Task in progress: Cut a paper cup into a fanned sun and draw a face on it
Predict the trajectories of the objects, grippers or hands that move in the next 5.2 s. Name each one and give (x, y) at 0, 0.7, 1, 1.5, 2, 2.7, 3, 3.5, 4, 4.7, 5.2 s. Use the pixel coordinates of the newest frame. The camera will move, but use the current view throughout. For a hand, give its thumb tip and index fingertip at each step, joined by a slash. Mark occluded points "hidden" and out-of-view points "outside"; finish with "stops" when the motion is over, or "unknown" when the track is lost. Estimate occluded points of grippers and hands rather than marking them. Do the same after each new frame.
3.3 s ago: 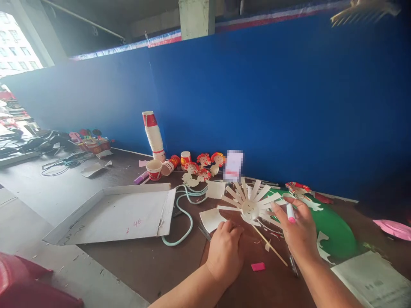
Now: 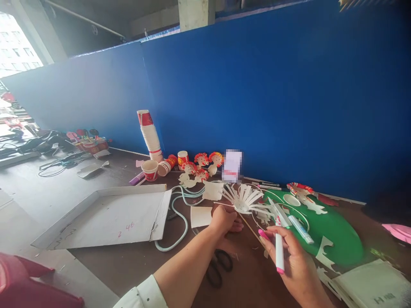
paper cup cut into a fanned sun: (242, 202) (242, 202) (242, 202) (242, 202) (242, 202) (242, 202) (242, 202) (242, 202) (242, 201) (242, 234) (249, 223)
white marker with pink end: (279, 253) (271, 250) (290, 242) (300, 249) (294, 247) (286, 237) (289, 236) (326, 234) (328, 237) stops
pink marker cap: (263, 234) (258, 239) (252, 247) (253, 230) (258, 237) (258, 236) (260, 234) (308, 217) (303, 217) stops
black and silver pen: (293, 270) (293, 270) (293, 270) (293, 270) (293, 270) (293, 270) (293, 270) (293, 270) (291, 265) (345, 260) (322, 264)
left hand: (242, 214)/(240, 215) (257, 233)/(254, 236) (251, 246)/(249, 246) (253, 229)/(246, 229) (258, 236)/(252, 234) (258, 235)/(254, 237) (261, 234)/(258, 235) (233, 216)/(238, 212) (235, 215)/(239, 214) (246, 260)/(242, 258) (254, 243)/(250, 244)
right hand: (263, 242)/(268, 231) (259, 242)/(260, 230) (277, 230)/(276, 219) (283, 236)/(278, 237) (275, 236)/(273, 240) (266, 234)/(263, 235) (268, 233)/(266, 233) (320, 224)/(328, 227) (293, 246)/(279, 236) (301, 237)/(304, 231) (285, 249)/(281, 236)

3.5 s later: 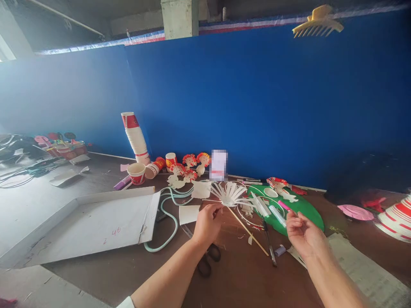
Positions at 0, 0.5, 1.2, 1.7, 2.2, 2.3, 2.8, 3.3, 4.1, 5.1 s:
paper cup cut into a fanned sun: (229, 198) (228, 196) (228, 226) (235, 216) (224, 228) (224, 227) (228, 218) (230, 223) stops
black and silver pen: (270, 246) (268, 245) (307, 232) (294, 243) (283, 244) (281, 244) (258, 238) (264, 231) (254, 224) (254, 227)
left hand: (220, 210)/(224, 207) (222, 210)/(226, 208) (233, 249)/(229, 247) (239, 233)/(236, 234) (229, 251)/(225, 251) (228, 256)/(225, 252) (232, 244)/(229, 241) (235, 253)/(233, 246) (239, 245)/(238, 231) (239, 250)/(238, 231)
right hand: (292, 209)/(298, 211) (272, 231)/(261, 225) (275, 220)/(278, 215) (263, 233)/(260, 222) unknown

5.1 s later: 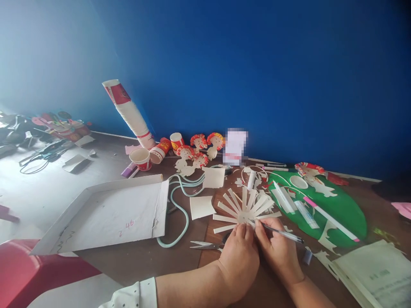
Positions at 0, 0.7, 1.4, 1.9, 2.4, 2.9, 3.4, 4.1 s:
left hand: (257, 251)/(256, 230) (256, 251)/(255, 233) (257, 252)/(253, 238) (257, 251)/(254, 236) (256, 252)/(253, 238) (257, 252)/(254, 236) stops

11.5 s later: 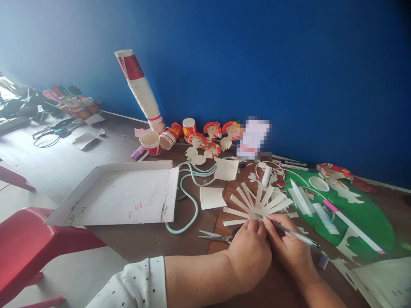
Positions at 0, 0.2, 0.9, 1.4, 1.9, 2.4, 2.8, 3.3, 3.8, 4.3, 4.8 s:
black and silver pen: (291, 232) (291, 232) (291, 232) (291, 232) (291, 232) (291, 232) (291, 231) (292, 233) (307, 241) (310, 241) (313, 244)
left hand: (269, 249)/(266, 235) (267, 248)/(265, 234) (268, 249)/(266, 234) (268, 248)/(266, 233) (268, 249)/(265, 234) (268, 249)/(266, 234) (268, 249)/(266, 234) (268, 249)/(266, 234) (264, 246)/(261, 235) (258, 242)/(265, 233) (262, 239)/(267, 229)
right hand: (266, 220)/(266, 219) (266, 221)/(266, 220) (266, 221)/(266, 220) (266, 221)/(267, 221) (266, 221)/(266, 219) (266, 220)/(266, 220) (266, 220)/(266, 219) (267, 221)/(268, 220) (284, 220)/(287, 211) (288, 220)/(290, 213) (290, 224)/(291, 216)

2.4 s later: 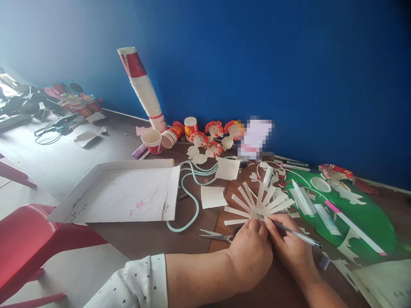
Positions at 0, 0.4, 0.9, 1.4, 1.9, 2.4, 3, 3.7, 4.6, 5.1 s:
paper cup cut into a fanned sun: (258, 212) (257, 212) (258, 212) (259, 215) (263, 216) (264, 217) (264, 217) (258, 217) (286, 209) (267, 207)
black and silver pen: (293, 232) (292, 231) (294, 233) (309, 241) (312, 241) (315, 245) (331, 240) (298, 224) (357, 250) (360, 245)
left hand: (269, 248)/(267, 233) (269, 248)/(267, 233) (269, 249)/(267, 234) (265, 246)/(261, 235) (259, 242)/(266, 233) (263, 239)/(268, 229) (282, 275)/(280, 270) (294, 300)/(291, 303) (271, 222)/(264, 222) (261, 213)/(257, 212)
right hand: (267, 220)/(267, 219) (268, 220)/(267, 219) (269, 221)/(269, 219) (285, 220)/(288, 212) (290, 220)/(292, 213) (292, 224)/(293, 216) (318, 218)/(316, 206) (281, 209)/(287, 201) (329, 215)/(337, 205) (340, 219)/(352, 207)

